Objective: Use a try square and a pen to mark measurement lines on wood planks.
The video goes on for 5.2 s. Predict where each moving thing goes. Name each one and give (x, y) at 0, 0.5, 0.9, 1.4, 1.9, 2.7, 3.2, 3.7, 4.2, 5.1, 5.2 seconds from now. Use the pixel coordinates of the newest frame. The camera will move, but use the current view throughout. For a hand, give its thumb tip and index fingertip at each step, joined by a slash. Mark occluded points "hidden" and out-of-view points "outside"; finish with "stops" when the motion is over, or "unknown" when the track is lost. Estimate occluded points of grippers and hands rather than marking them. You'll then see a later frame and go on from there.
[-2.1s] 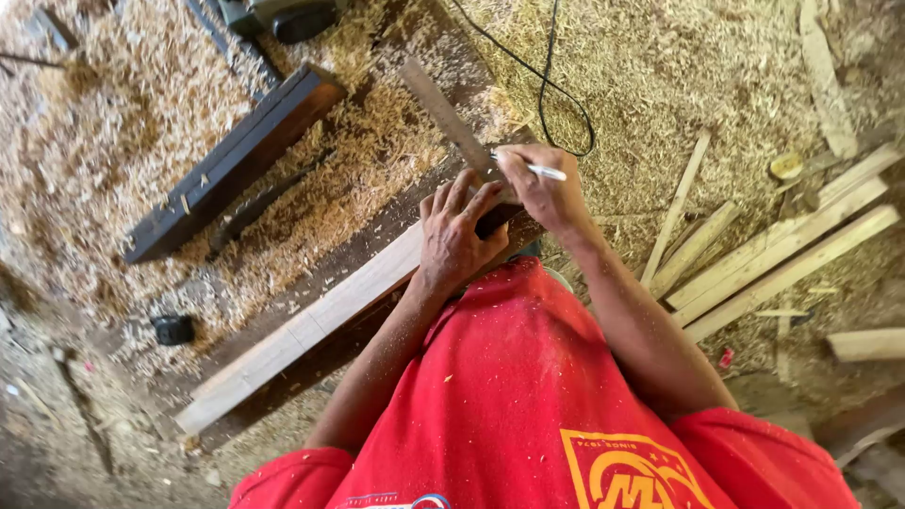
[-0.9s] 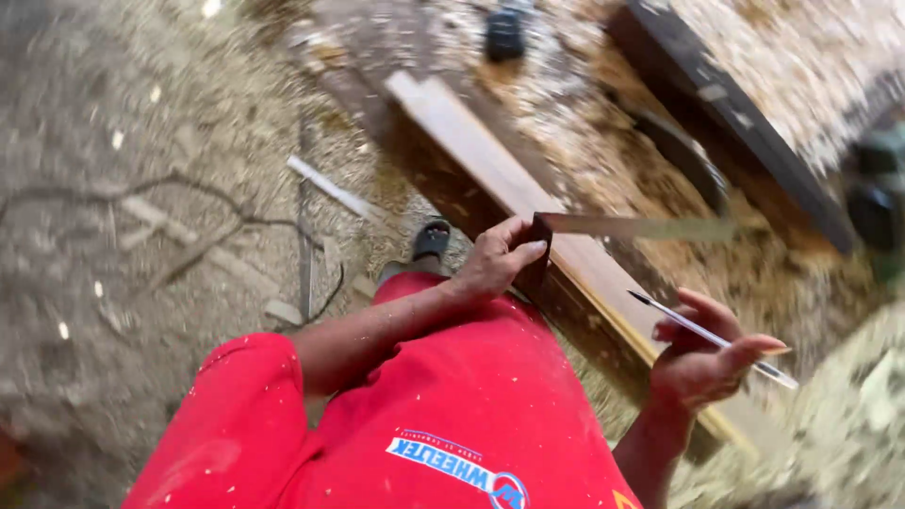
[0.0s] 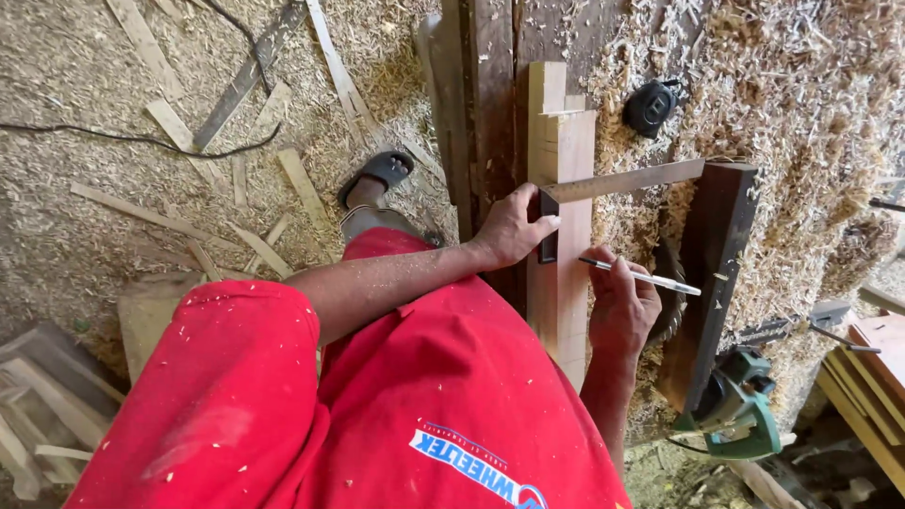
try square: (594, 187) (597, 188) (602, 188) (585, 188) (602, 165) (595, 160) (595, 159) (598, 149) (598, 148) (580, 153) (577, 153)
white ballpoint pen: (639, 276) (640, 275) (655, 204) (655, 171) (651, 183) (658, 148) (670, 135) (657, 163) (657, 164) (653, 126) (652, 125)
left hand: (556, 219)/(540, 203) (560, 223)/(545, 200) (563, 223)/(548, 198) (563, 221)/(551, 197) (568, 195)/(546, 186) (568, 192)/(544, 170) (569, 190)/(545, 174) (566, 180)/(550, 166) (565, 179)/(550, 162) (573, 180)/(548, 163) (574, 179)/(547, 163)
right hand: (623, 264)/(618, 260) (624, 263)/(618, 257) (623, 189)/(617, 191) (615, 162)/(613, 169) (629, 175)/(625, 177) (625, 141)/(621, 143) (648, 123)/(647, 128) (639, 155)/(637, 155) (639, 156)/(636, 156) (617, 122)/(614, 125) (611, 122)/(608, 124)

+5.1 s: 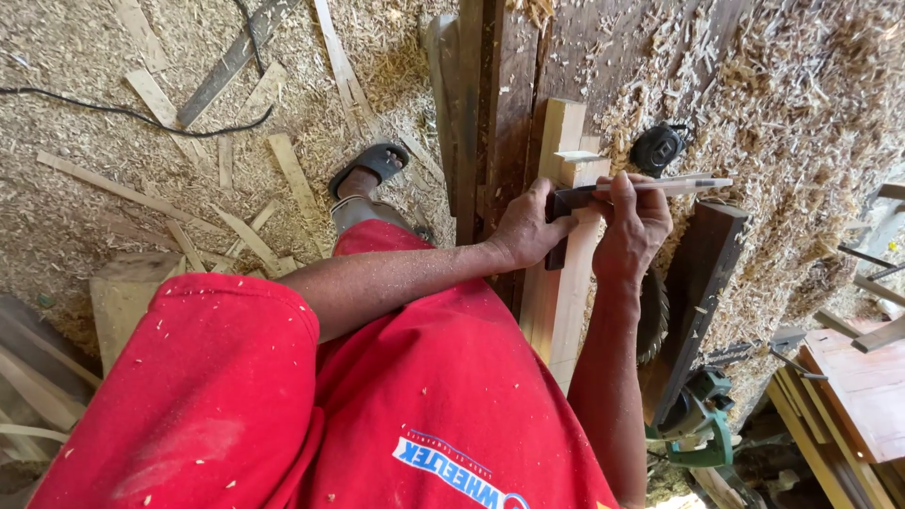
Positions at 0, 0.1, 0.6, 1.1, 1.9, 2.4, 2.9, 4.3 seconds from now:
try square: (587, 195) (584, 194) (606, 195) (492, 5) (572, 129) (573, 122) (565, 124) (591, 118)
white ballpoint pen: (662, 185) (661, 184) (712, 210) (657, 388) (568, 411) (562, 423) outside outside
pale wood plank: (571, 297) (571, 297) (571, 297) (571, 297) (572, 350) (565, 348) (560, 363) (573, 388)
left hand: (578, 221)/(554, 199) (579, 220)/(553, 199) (575, 222)/(551, 203) (484, 47)/(487, 57) (589, 151)/(579, 144) (577, 141)/(574, 135) (571, 145)/(567, 127) (592, 139)/(602, 120)
right hand: (628, 177)/(624, 177) (622, 175)/(619, 175) (688, 192)/(688, 190) (669, 352)/(667, 351) (576, 381)/(577, 381) (579, 403)/(579, 404) outside outside

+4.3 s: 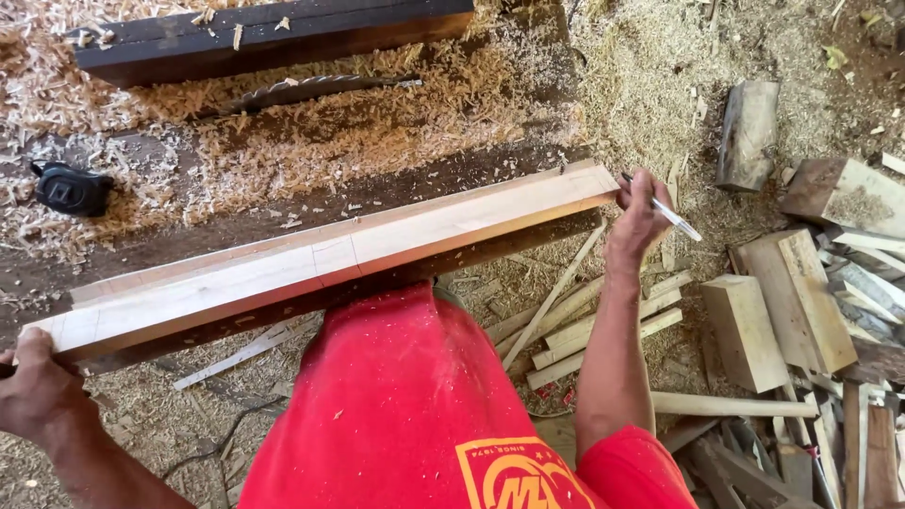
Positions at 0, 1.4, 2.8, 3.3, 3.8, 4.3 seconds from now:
try square: (6, 370) outside outside outside outside (10, 370)
white ballpoint pen: (662, 209) (448, 263) (136, 337) (96, 336) (274, 278) (613, 184)
pale wood plank: (337, 256) (349, 251) (285, 286) (264, 294) (256, 292) (341, 256)
left hand: (33, 350)/(13, 344) (45, 325)/(54, 329) (18, 335)/(41, 325) (12, 338)/(29, 330) (9, 338)/(30, 328) (47, 358)/(31, 345)
right hand: (646, 175)/(637, 171) (420, 250)/(422, 245) (100, 351)/(93, 343) (62, 353)/(58, 346) (241, 269)/(226, 266) (582, 187)/(612, 185)

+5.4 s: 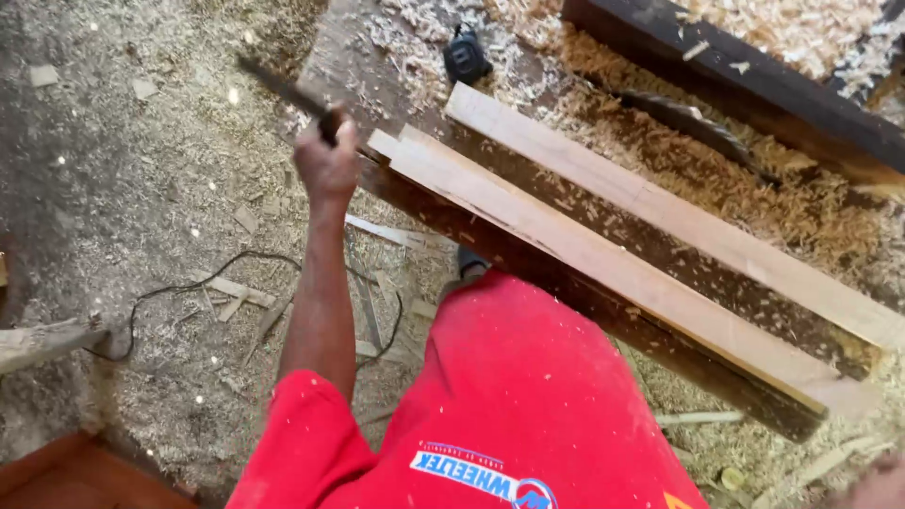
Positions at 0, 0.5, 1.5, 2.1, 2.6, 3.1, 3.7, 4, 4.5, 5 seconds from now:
try square: (301, 99) (351, 129) (376, 101) (354, 148) (496, 211) (767, 319) (803, 384) (798, 386) (830, 395) (831, 398)
white ballpoint pen: hidden (864, 423) (875, 405) outside hidden hidden hidden (774, 504) (848, 484) (847, 463)
pale wood plank: (615, 266) (594, 258) (597, 253) (569, 285) stops
left hand: (354, 126)/(354, 122) (396, 155)/(393, 160) (417, 126)/(400, 146) (392, 139)/(387, 133) (517, 214)/(525, 198) (685, 339)/(719, 334) (770, 340)/(789, 328) (781, 345)/(787, 320) (804, 367)/(829, 351) (800, 368)/(834, 353)
right hand: (903, 397)/(904, 403) (847, 414)/(860, 429) (838, 386)/(866, 392) outside (790, 442)/(758, 451) outside (737, 462)/(729, 456) (764, 474)/(739, 473) (830, 440)/(826, 437) (827, 420)/(842, 419)

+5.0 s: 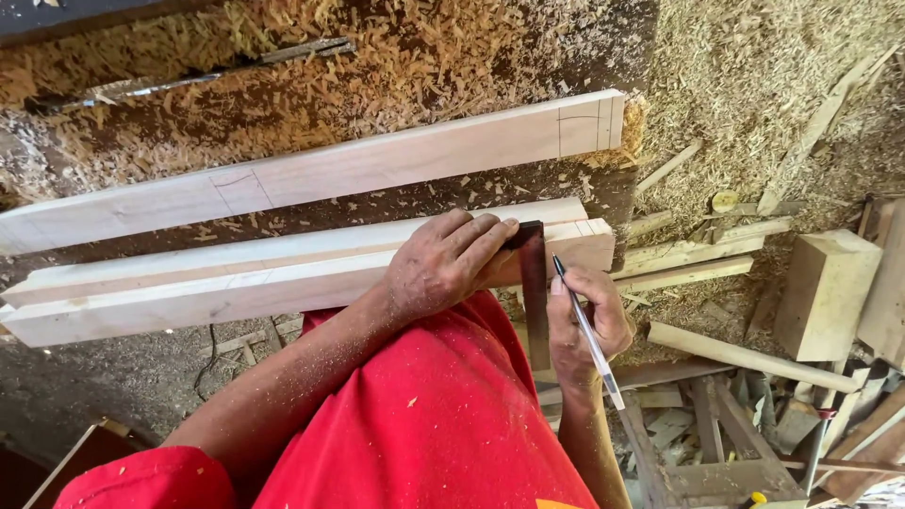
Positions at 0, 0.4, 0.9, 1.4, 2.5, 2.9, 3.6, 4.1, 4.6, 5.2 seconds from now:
try square: (533, 280) (536, 280) (536, 282) (556, 282) (577, 279) (584, 277) (589, 278) (577, 289) (180, 236) (112, 279)
white ballpoint pen: (588, 332) (587, 323) (589, 327) (623, 345) (626, 317) (657, 350) (643, 315) (663, 350) (668, 384) (589, 338)
left hand: (498, 256)/(511, 223) (500, 258)/(512, 221) (500, 257)/(511, 223) (521, 253)/(533, 224) (530, 255)/(555, 216) (544, 250)/(560, 215) (547, 249)/(566, 215) (554, 253)/(560, 224) (127, 276)/(145, 271) (118, 288)/(145, 265)
right hand: (565, 284)/(575, 276) (556, 273)/(566, 270) (557, 277)/(564, 272) (596, 293)/(599, 287) (596, 269)/(605, 261) (624, 294)/(625, 291) (611, 264)/(618, 255) (628, 313)/(614, 311) (681, 358)/(639, 321) (567, 303)/(568, 293)

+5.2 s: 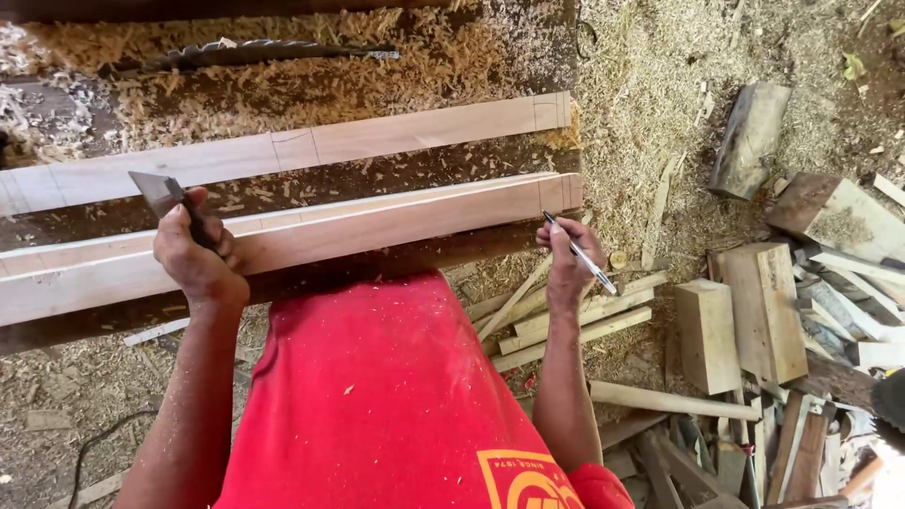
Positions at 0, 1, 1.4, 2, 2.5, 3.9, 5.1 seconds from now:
try square: (170, 201) (81, 253) (22, 331) (227, 280) (229, 248) (228, 259) (278, 249)
white ballpoint pen: (580, 253) (603, 249) (506, 214) (423, 297) (335, 278) (294, 281) (344, 274)
left hand: (175, 210)/(201, 196) (100, 246)/(124, 232) outside/(17, 311) (212, 240)/(205, 211) (211, 234)/(202, 200) (219, 244)/(214, 208) (258, 237)/(261, 197)
right hand: (558, 228)/(557, 221) (581, 220)/(585, 214) (458, 197)/(460, 194) (409, 283)/(389, 286) (323, 252)/(333, 235) (276, 257)/(274, 248) (322, 247)/(326, 241)

